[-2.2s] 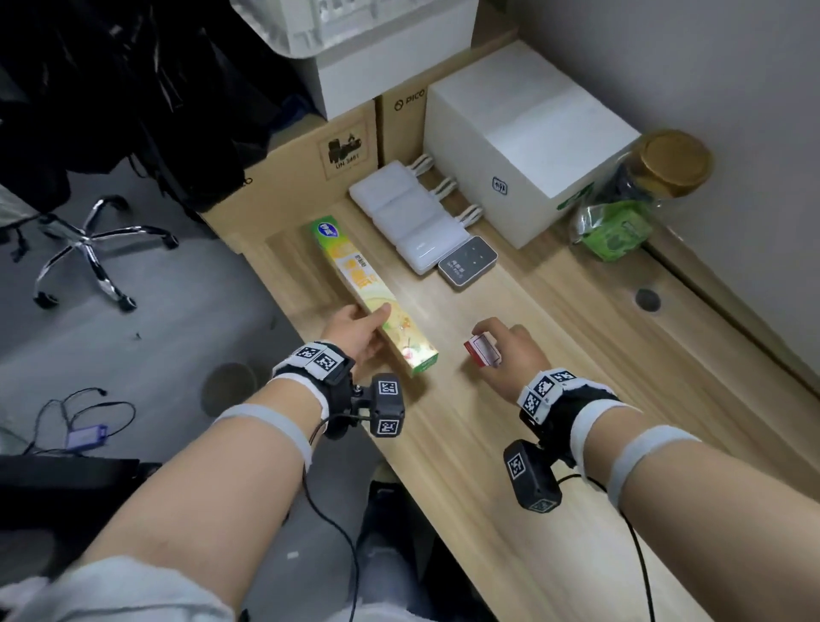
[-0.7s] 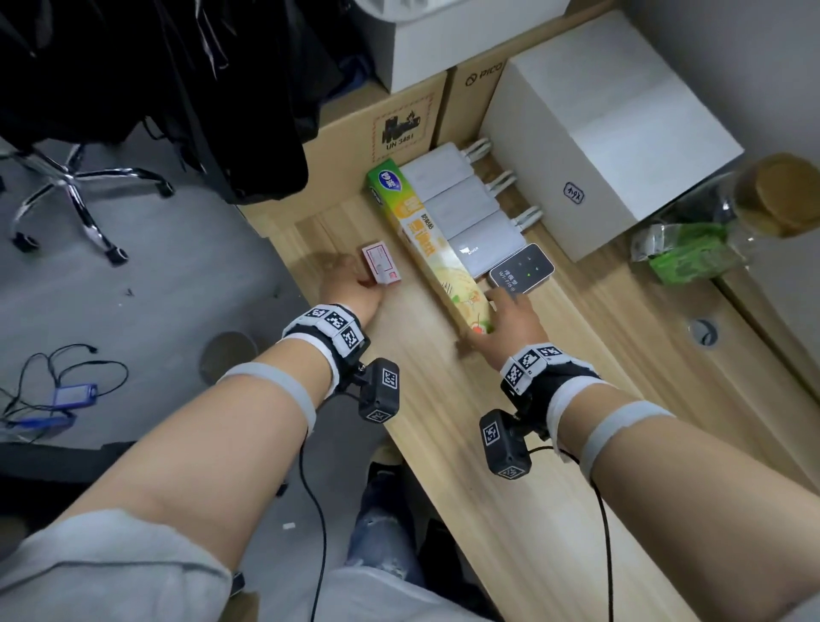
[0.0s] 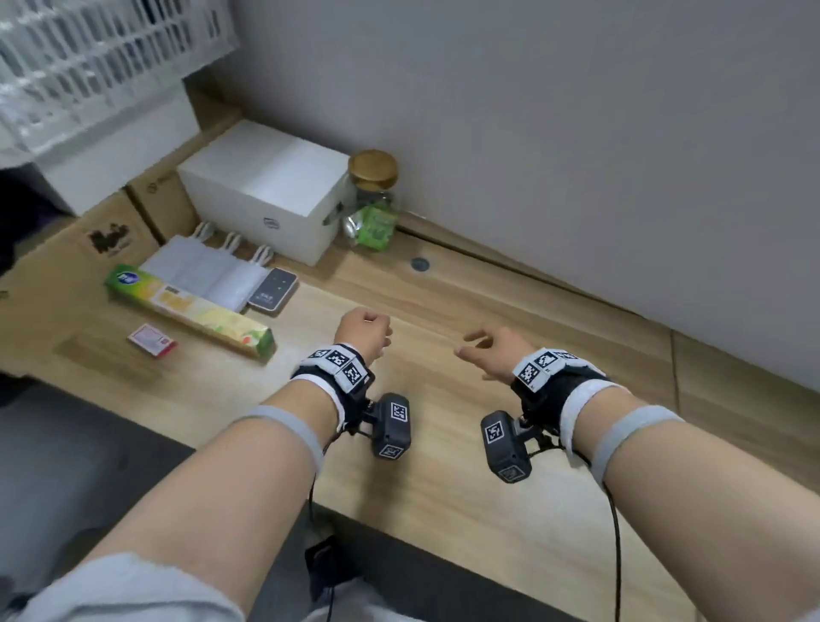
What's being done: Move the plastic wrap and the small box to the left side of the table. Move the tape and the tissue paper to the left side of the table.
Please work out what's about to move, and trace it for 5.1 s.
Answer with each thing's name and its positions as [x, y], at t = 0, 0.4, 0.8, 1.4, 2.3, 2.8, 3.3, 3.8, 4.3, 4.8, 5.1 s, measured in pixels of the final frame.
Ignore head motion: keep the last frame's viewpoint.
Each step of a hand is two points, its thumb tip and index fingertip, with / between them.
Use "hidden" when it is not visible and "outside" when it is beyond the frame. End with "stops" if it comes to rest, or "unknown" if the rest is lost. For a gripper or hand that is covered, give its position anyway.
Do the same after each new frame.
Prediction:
roll of clear tape: hidden hidden outside outside outside outside outside outside outside outside [452, 544]
green tissue pack: hidden hidden outside outside outside outside outside outside outside [728, 588] [573, 495]
left hand: [384, 320]/[389, 323] [797, 456]/[796, 461] outside outside outside outside outside outside outside outside [482, 547]/[397, 512]
right hand: [450, 349]/[462, 343] outside outside outside outside outside outside outside outside [724, 539]/[729, 537] [587, 461]/[582, 456]

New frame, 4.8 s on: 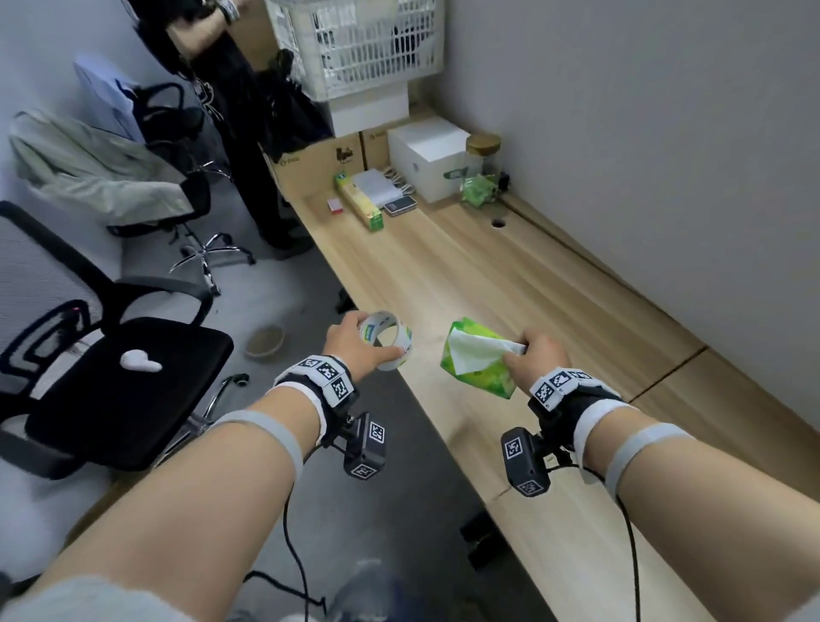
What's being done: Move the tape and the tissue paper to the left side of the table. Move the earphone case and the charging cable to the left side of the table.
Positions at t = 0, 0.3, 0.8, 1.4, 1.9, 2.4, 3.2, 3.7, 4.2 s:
roll of clear tape: [386, 340] [372, 280] [387, 226] [425, 211] [439, 202] stops
green tissue pack: [480, 358] [446, 296] [434, 247] [456, 228] [459, 218] stops
left hand: [407, 349]/[371, 319] [379, 283]/[360, 261] [390, 228]/[377, 213] [426, 213]/[423, 201] [429, 212]/[432, 203] [469, 216]/[473, 215] outside outside outside
right hand: [512, 356]/[515, 355] [467, 292]/[471, 295] [453, 246]/[452, 245] [473, 231]/[473, 232] [467, 221]/[482, 219] [512, 240]/[525, 245] outside unknown

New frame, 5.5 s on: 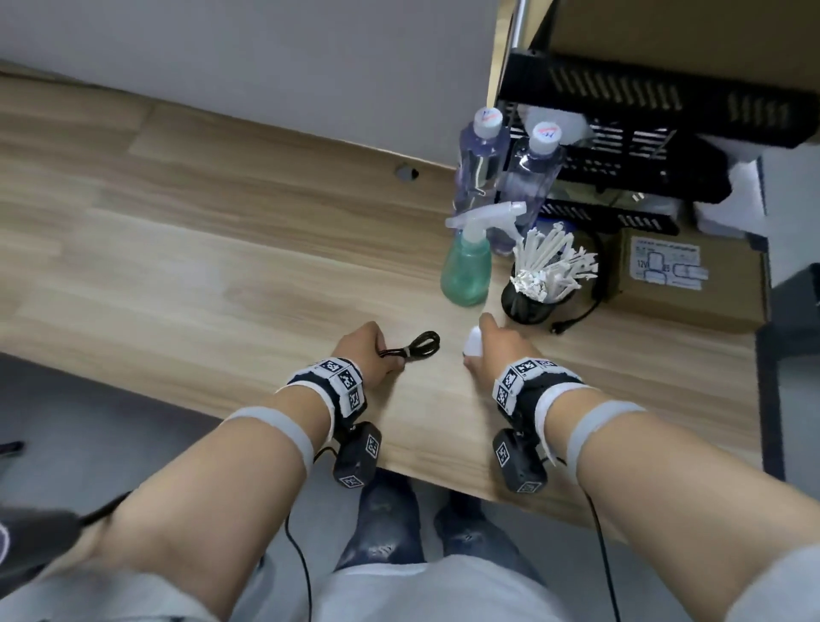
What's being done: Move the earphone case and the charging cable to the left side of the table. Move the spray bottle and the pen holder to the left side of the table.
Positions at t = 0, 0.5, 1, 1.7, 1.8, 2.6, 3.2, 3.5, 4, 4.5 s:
coiled black charging cable: [410, 348] [168, 300] outside outside outside outside outside outside stops
white earphone case: [474, 342] [235, 273] outside outside outside outside outside stops
left hand: [401, 361]/[381, 353] [158, 315]/[164, 330] outside outside outside outside outside outside outside outside
right hand: [468, 358]/[485, 333] [225, 297]/[236, 277] outside outside outside outside outside outside outside [21, 250]/outside

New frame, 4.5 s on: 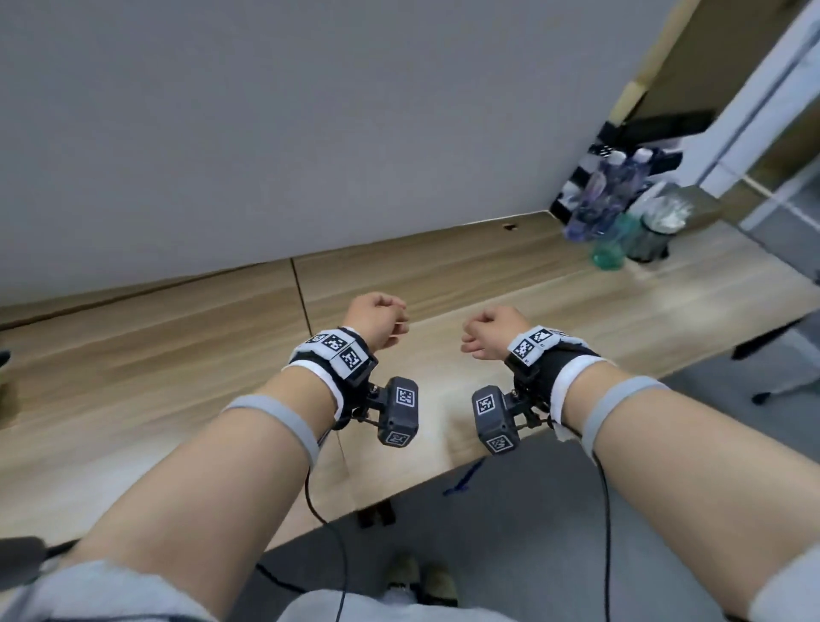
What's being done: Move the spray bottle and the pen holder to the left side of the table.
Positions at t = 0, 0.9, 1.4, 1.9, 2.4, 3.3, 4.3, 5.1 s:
green spray bottle: [615, 242] [615, 242] [616, 235] [604, 247] [597, 267] [363, 514] outside outside
black mesh pen holder with white sticks: [656, 230] [656, 230] [656, 230] [648, 228] [624, 242] [415, 369] [10, 462] outside
left hand: [397, 311]/[407, 307] [686, 261]/[682, 256] [650, 237]/[609, 226] [636, 245]/[604, 239] [623, 258]/[604, 259] [395, 477]/[345, 526] outside outside
right hand: [474, 326]/[469, 329] [751, 277]/[748, 280] [685, 247]/[690, 236] [648, 245]/[641, 232] [635, 257]/[609, 249] [434, 403]/[397, 360] [17, 498]/[22, 452] outside

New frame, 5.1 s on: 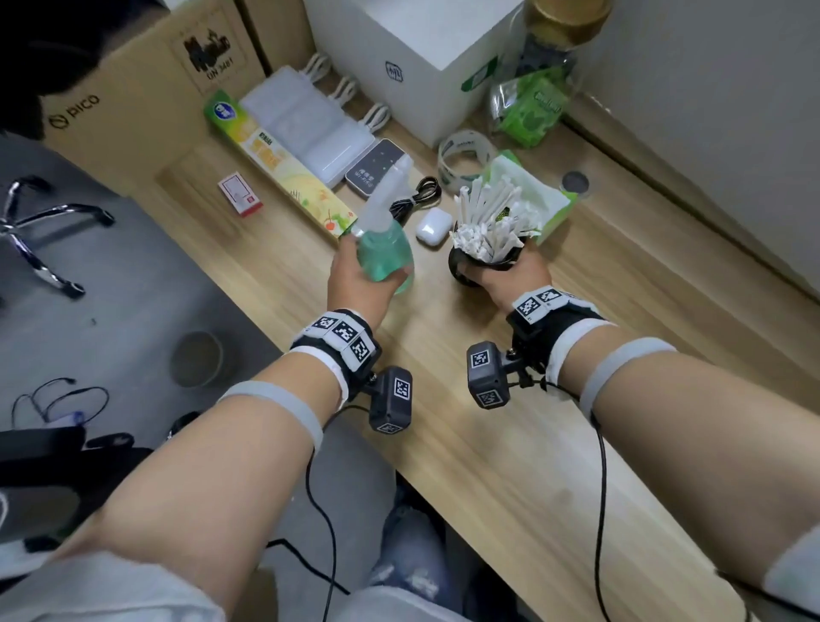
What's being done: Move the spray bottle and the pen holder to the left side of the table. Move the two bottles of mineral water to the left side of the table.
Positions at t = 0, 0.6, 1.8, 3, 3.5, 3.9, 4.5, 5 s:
clear water bottle with white cap: outside outside outside outside outside outside outside [680, 472]
left hand: [409, 268]/[370, 239] [482, 326]/[460, 324] outside outside outside outside outside outside/[717, 465]
right hand: [460, 261]/[496, 232] [583, 323]/[605, 303] outside outside outside outside outside outside

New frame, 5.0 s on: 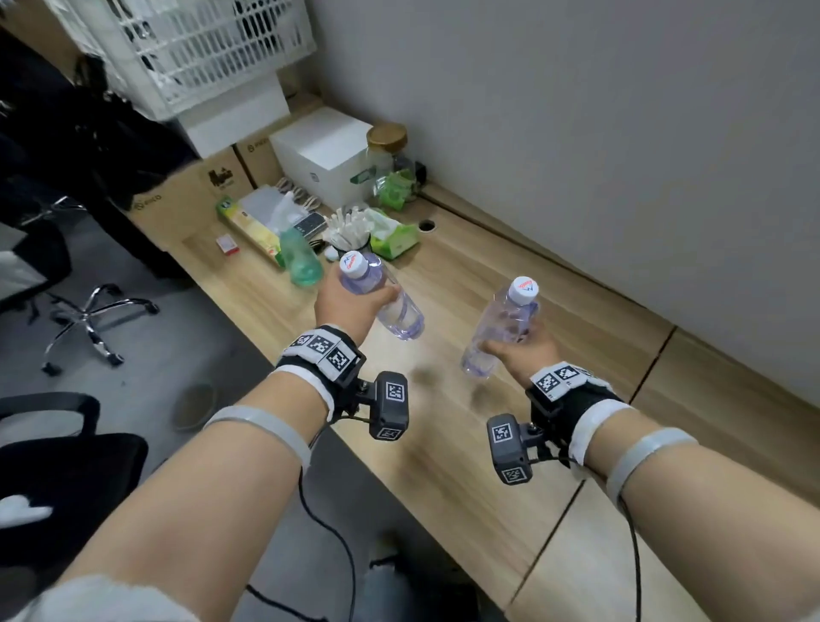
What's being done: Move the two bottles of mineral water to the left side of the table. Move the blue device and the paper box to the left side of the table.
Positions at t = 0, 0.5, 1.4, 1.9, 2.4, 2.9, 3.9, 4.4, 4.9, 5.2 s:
clear water bottle with white cap: [382, 296] [416, 211] [460, 186] [460, 186] hidden hidden hidden hidden hidden hidden
clear water bottle with white cap: [501, 327] [483, 247] [491, 200] [491, 200] hidden hidden hidden hidden hidden hidden
left hand: [399, 285]/[370, 270] [427, 203]/[410, 185] [457, 212]/[444, 202] [619, 263]/[628, 259] unknown
right hand: [484, 342]/[498, 324] [467, 258]/[484, 247] [482, 213]/[507, 210] [664, 296]/[677, 296] unknown

